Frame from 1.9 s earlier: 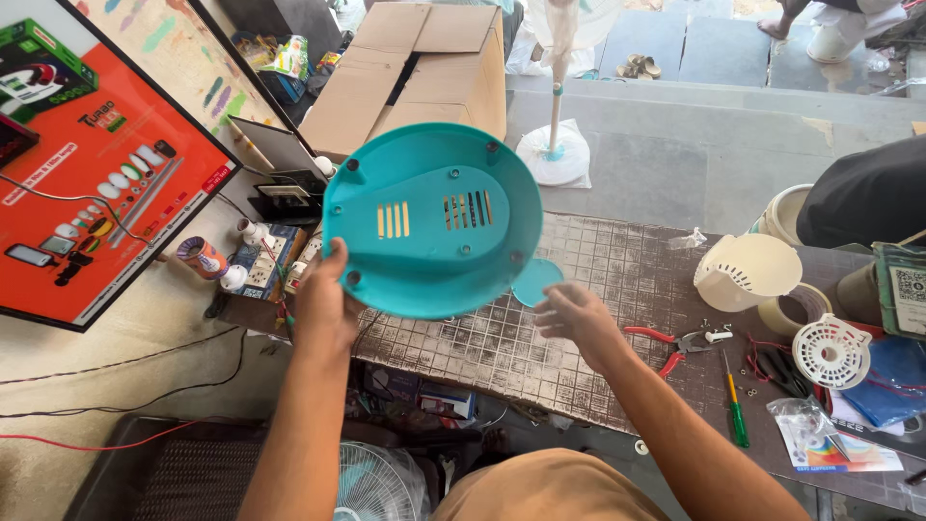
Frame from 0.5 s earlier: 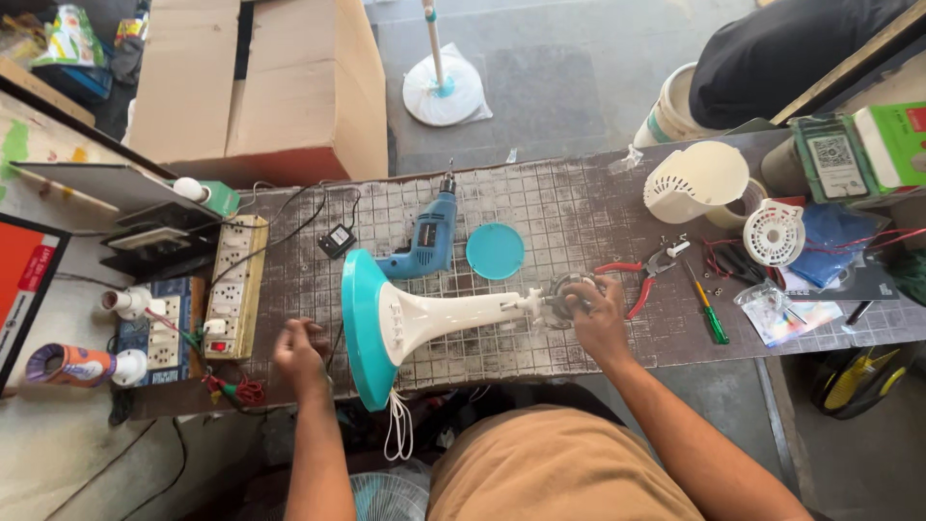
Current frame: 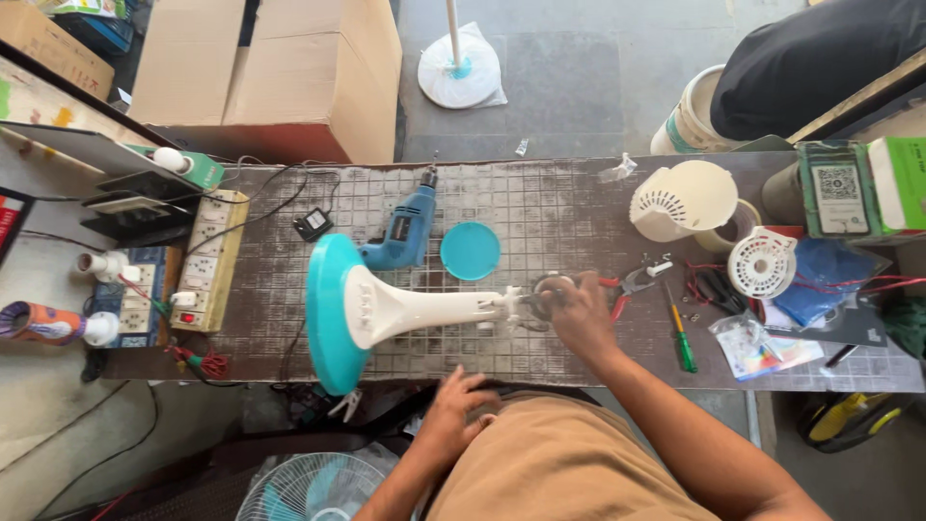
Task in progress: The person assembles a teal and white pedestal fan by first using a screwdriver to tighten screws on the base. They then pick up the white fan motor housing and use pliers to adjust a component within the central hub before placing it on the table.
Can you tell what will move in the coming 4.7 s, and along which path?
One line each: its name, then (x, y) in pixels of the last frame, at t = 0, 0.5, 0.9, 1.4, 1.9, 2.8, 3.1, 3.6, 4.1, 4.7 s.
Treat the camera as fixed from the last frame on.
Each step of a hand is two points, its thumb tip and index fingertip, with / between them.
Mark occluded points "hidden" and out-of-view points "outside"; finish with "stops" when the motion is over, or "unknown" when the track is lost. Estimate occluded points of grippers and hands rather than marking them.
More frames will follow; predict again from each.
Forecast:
teal and white fan body: (405, 310) (401, 312) (391, 314) (396, 307) (393, 325) stops
round white perforated motor cover: (761, 265) (761, 265) (761, 265) (799, 229) (557, 276) (526, 260) (517, 254) (519, 249) (509, 241) (520, 241)
white plastic ring nut: (761, 266) (761, 266) (761, 266) (788, 233) hidden hidden (525, 257) (529, 255) (518, 245) (528, 249)
left hand: (492, 420)/(495, 401) (509, 350)/(496, 324) (495, 318)/(503, 275) (494, 324)/(498, 268) (518, 278)/(515, 249) (506, 257)/(508, 250) (493, 247)/(500, 244) (500, 252)/(503, 245) (489, 245)/(496, 239) (503, 248)/(507, 242)
right hand: (546, 295)/(544, 289) (536, 298)/(535, 287) (680, 252)/(685, 233) (791, 250)/(807, 253) (584, 262)/(577, 258) (535, 281)/(516, 264) (531, 286)/(528, 281) (525, 269)/(534, 240) (537, 274)/(537, 266) (527, 265)/(524, 238)

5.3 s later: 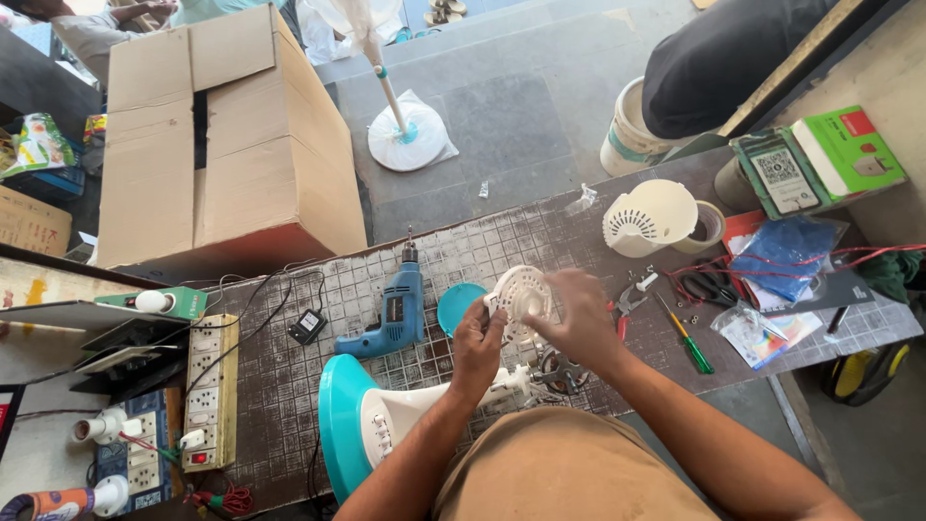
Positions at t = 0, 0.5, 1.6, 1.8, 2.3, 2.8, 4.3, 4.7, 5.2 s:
white plastic ring nut: (532, 304) (528, 304) (532, 306) (534, 309) (535, 312) hidden (530, 308) (534, 305) (601, 307)
right hand: (529, 317)/(542, 284) (537, 320)/(530, 288) (534, 318)/(530, 308) (531, 320)/(532, 300) (548, 326)/(530, 314) (546, 326)/(524, 312) (541, 322)/(525, 300) (548, 317)/(541, 279) (602, 310)/(596, 287)

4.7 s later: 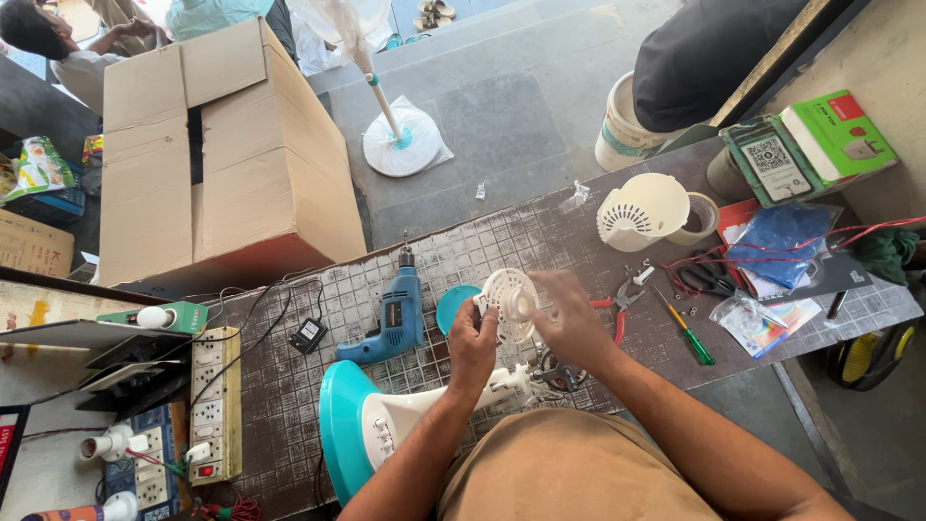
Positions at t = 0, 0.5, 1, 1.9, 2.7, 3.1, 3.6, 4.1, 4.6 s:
teal and white fan body: (408, 415) (408, 415) (408, 415) (398, 403) stops
round white perforated motor cover: (509, 304) (509, 312) (591, 325) (561, 352) (541, 347) stops
white plastic ring nut: (524, 305) (594, 304) hidden hidden (603, 329) stops
small white plastic knob: (642, 275) (642, 275) (642, 275) (642, 275) (642, 275) (642, 275) (642, 275) (664, 293) (665, 292)
left hand: (494, 308)/(495, 304) (488, 313)/(490, 309) (545, 375)/(515, 326) (510, 376)/(513, 349) (538, 392)/(511, 318) stops
right hand: (538, 317)/(529, 279) (595, 307)/(588, 284) (619, 320)/(621, 302) (578, 341)/(578, 314) (553, 336)/(558, 311) (623, 321)/(624, 310) (648, 294)/(642, 271) (673, 298)/(664, 289) (650, 287)/(649, 277)

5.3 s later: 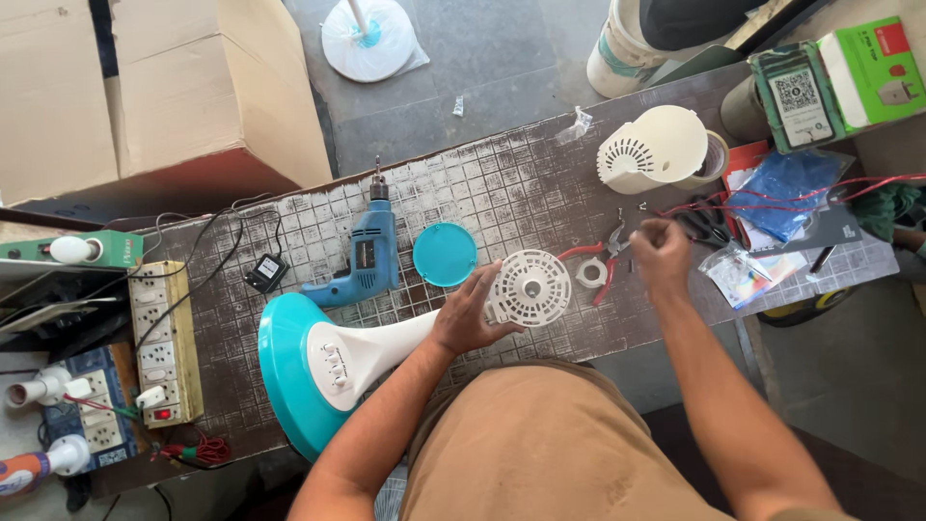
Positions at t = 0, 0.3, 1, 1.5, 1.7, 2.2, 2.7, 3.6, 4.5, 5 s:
right hand: (631, 234)/(638, 225) (570, 282)/(569, 271) (551, 287)/(550, 281) (552, 287)/(549, 281) (553, 287)/(551, 281) (543, 284)/(547, 276) (544, 284)/(553, 279) stops

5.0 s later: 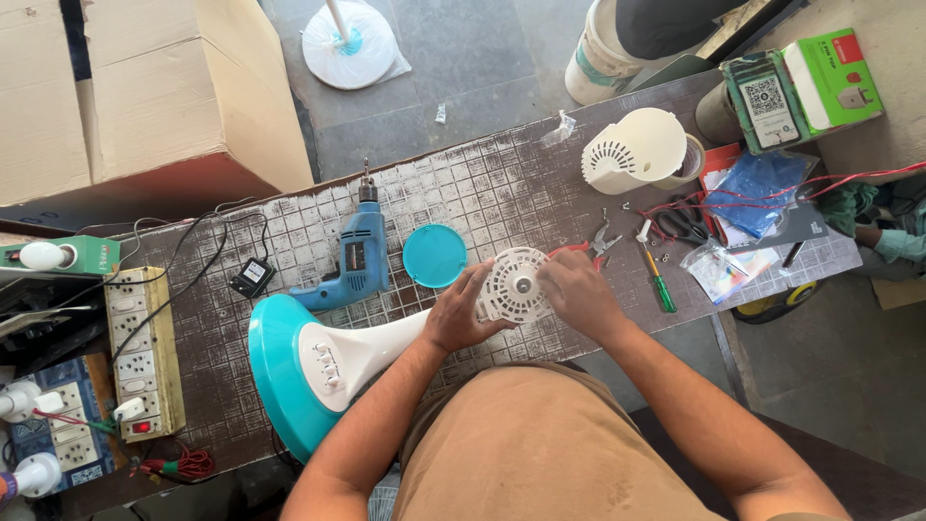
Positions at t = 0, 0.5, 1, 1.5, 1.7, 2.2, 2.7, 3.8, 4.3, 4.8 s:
right hand: (540, 283)/(542, 278) (535, 279)/(541, 273) (535, 284)/(538, 276) (616, 207)/(623, 205) (601, 206)/(606, 201) (610, 207)/(614, 202) (534, 265)/(528, 258) (525, 270)/(523, 270) (528, 269)/(519, 267) (528, 277)/(521, 270)

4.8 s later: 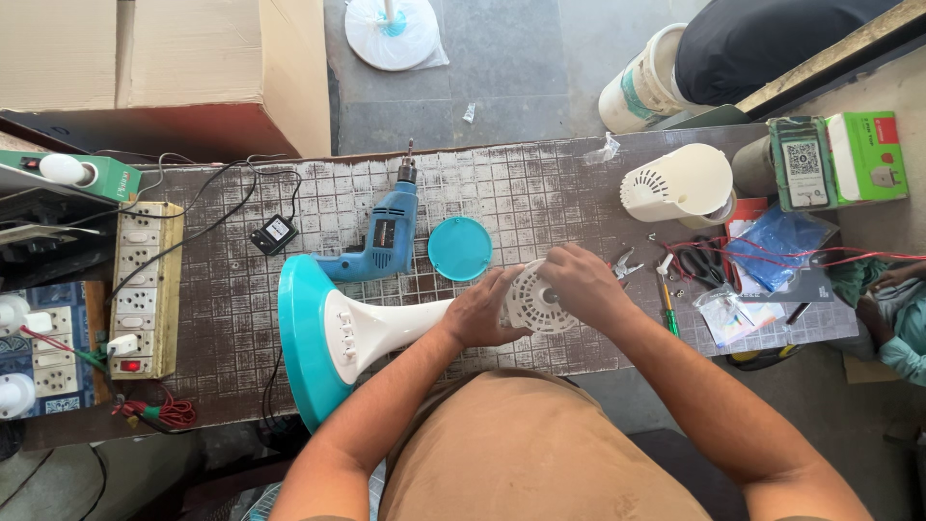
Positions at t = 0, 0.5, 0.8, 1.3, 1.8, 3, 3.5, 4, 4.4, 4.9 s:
right hand: (552, 287)/(546, 278) (545, 276)/(547, 275) (544, 278)/(546, 275) (545, 275)/(546, 274) (539, 279)/(551, 269) (645, 236)/(648, 232) (609, 307)/(609, 300) (555, 318)/(568, 309) (555, 314)/(572, 297) (556, 312)/(561, 310)

